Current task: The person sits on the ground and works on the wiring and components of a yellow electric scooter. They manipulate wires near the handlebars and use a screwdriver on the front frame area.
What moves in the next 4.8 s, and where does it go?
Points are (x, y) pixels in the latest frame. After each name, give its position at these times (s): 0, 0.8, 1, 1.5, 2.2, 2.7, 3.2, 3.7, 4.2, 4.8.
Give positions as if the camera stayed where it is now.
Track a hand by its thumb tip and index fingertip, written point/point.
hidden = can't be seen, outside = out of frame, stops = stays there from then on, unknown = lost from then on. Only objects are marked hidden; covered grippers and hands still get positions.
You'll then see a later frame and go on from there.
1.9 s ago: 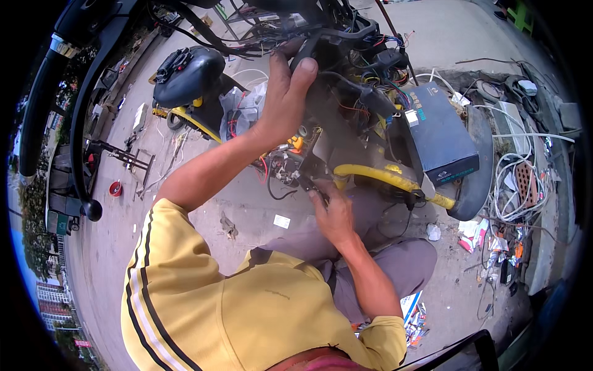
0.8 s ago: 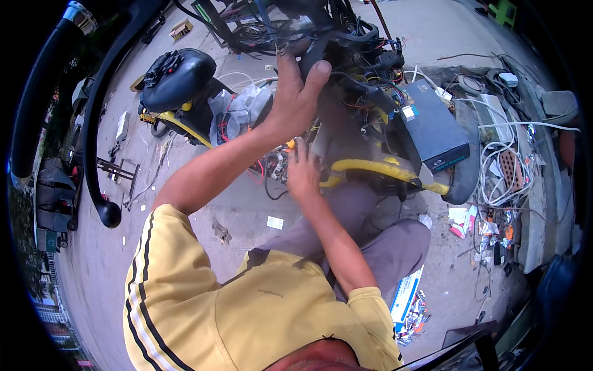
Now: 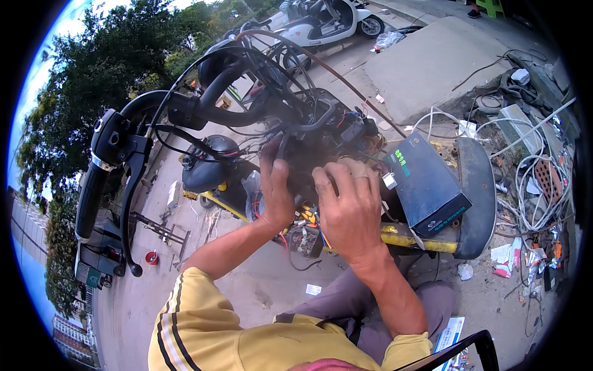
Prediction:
left hand: (278, 159)/(282, 136) (260, 160)/(286, 140) (261, 160)/(287, 139) (269, 163)/(286, 135) (270, 160)/(283, 140) (273, 163)/(280, 140) stops
right hand: (323, 191)/(324, 169) (315, 193)/(320, 186) (314, 193)/(321, 187) (317, 197)/(321, 186) (322, 198)/(323, 184) (325, 195)/(323, 181) (325, 194)/(322, 176) (328, 189)/(329, 166) stops

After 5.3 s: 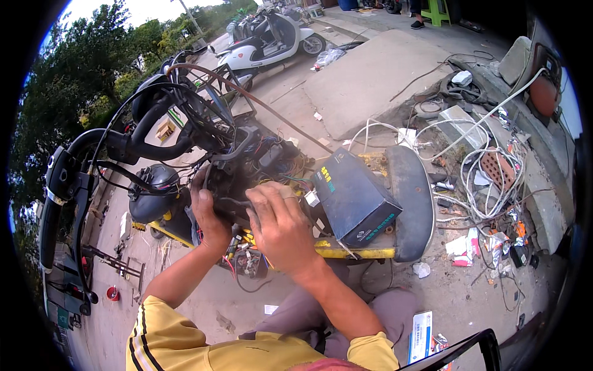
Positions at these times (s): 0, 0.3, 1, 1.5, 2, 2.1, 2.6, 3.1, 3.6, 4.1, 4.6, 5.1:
black plastic scooter front cover: (231, 187) (230, 188) (229, 187) (229, 188) (230, 190) (231, 189) (232, 189) (232, 189) (232, 190) (233, 189) (229, 191) (242, 198)
left hand: (199, 190)/(211, 168) (199, 190)/(209, 169) (198, 189)/(209, 168) (199, 189)/(211, 168) (201, 189)/(211, 167) (202, 188)/(211, 166) (207, 188)/(214, 165) (205, 188)/(212, 166) (206, 187)/(214, 166) (207, 187)/(214, 165) (208, 187)/(215, 165) (215, 184)/(225, 163)
right hand: (255, 212)/(252, 191) (254, 213)/(252, 193) (253, 212)/(252, 193) (253, 212)/(252, 193) (254, 212)/(253, 192) (254, 213)/(253, 191) (257, 212)/(254, 191) (256, 212)/(254, 191) (253, 213)/(254, 190) (253, 213)/(253, 190) (240, 198)/(239, 185) (240, 176)/(246, 173)

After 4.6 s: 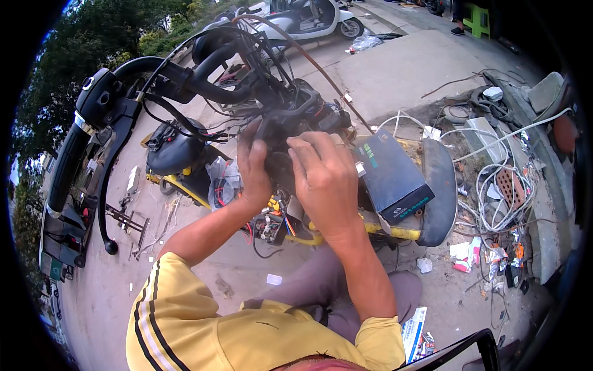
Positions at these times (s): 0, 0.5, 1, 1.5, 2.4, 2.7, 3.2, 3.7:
black plastic scooter front cover: (280, 148) (287, 158) (300, 161) (306, 161) (304, 164) (298, 162) stops
left hand: (258, 141)/(263, 122) (262, 140)/(272, 122) (278, 128)/(284, 120) (284, 119)/(288, 120) (282, 124)/(287, 120) (278, 125)/(282, 125) (283, 122)/(286, 123) (283, 121)/(285, 125)
right hand: (295, 155)/(297, 143) (290, 136)/(295, 135) (308, 134)/(312, 132) (311, 133)/(308, 125) (307, 134)/(307, 127) stops

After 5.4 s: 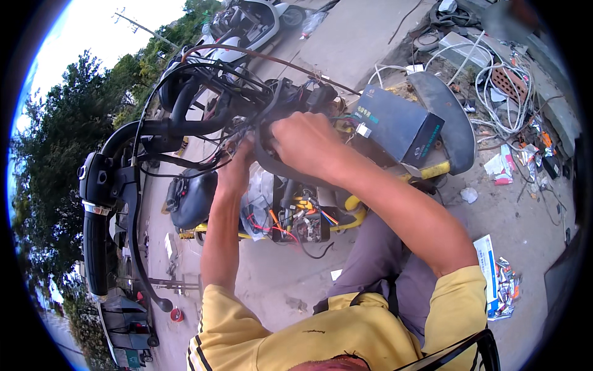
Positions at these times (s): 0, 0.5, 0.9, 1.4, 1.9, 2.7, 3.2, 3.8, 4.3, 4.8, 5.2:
black plastic scooter front cover: (276, 160) (272, 161) (288, 161) (299, 157) (304, 153) (301, 156) (282, 158) stops
left hand: (246, 137)/(252, 130) (244, 140)/(251, 132) (259, 136)/(262, 132) (267, 131)/(273, 130) (271, 128)/(275, 125) (266, 133)/(266, 129) (253, 136)/(256, 129) (248, 138)/(250, 129) (247, 138)/(249, 129) (250, 138)/(250, 129) (250, 136)/(255, 131)
right hand: (287, 143)/(290, 144) (284, 145)/(285, 147) (288, 137)/(291, 135) (287, 133)/(289, 125) (292, 127)/(287, 117) (287, 133)/(288, 127) (285, 141)/(286, 136) (281, 143)/(279, 142) (284, 146)/(280, 141) (283, 146)/(284, 142) (278, 141)/(282, 139)

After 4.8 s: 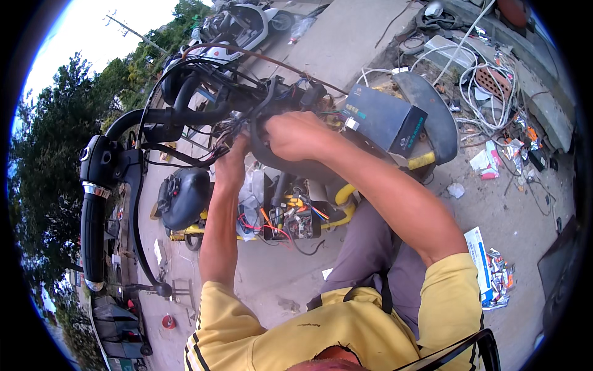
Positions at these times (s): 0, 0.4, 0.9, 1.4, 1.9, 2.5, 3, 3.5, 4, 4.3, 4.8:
black plastic scooter front cover: (272, 158) (271, 156) (275, 154) (275, 156) (280, 155) (284, 152) (287, 150) (286, 151) stops
left hand: (243, 134)/(243, 126) (243, 133)/(247, 128) (244, 131)/(246, 127) (243, 132)/(246, 129) (246, 132)/(248, 128) (256, 128)/(256, 130) (259, 127)/(259, 129) (254, 127)/(255, 129) (253, 128)/(254, 129) stops
right hand: (275, 141)/(275, 138) (270, 136)/(273, 135) (275, 135)/(268, 129) (278, 137)/(273, 134) (271, 135)/(273, 133) (270, 127)/(274, 122) (274, 127)/(276, 120) (276, 129)/(280, 122) (280, 130)/(276, 124) stops

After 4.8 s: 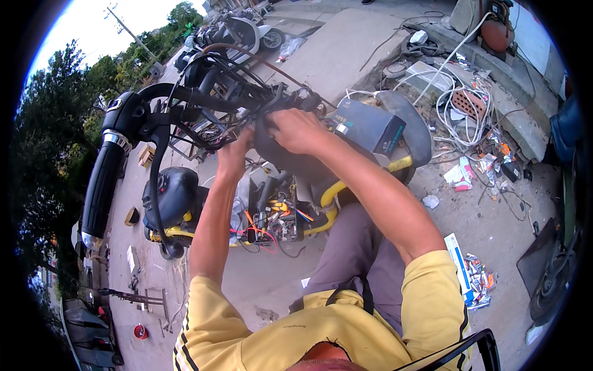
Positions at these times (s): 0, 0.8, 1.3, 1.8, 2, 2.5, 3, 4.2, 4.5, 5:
black plastic scooter front cover: (277, 152) (275, 151) (273, 147) (261, 150) (257, 151) (246, 152) (276, 156) (293, 151) (290, 151) (288, 153)
left hand: (249, 129)/(250, 126) (246, 129)/(248, 127) (244, 134)/(246, 131) (232, 137)/(241, 134) (233, 136)/(238, 133) (230, 141)/(235, 140) (247, 132)/(250, 130) (267, 122)/(267, 123) (264, 121)/(268, 129) (262, 123)/(265, 123)
right hand: (277, 131)/(273, 128) (274, 129)/(271, 129) (296, 126)/(291, 122) (295, 136)/(292, 129) (293, 137)/(290, 129) (285, 143)/(275, 128) (271, 136)/(260, 137) (280, 122)/(278, 123) (283, 130)/(272, 127) (277, 131)/(274, 126)

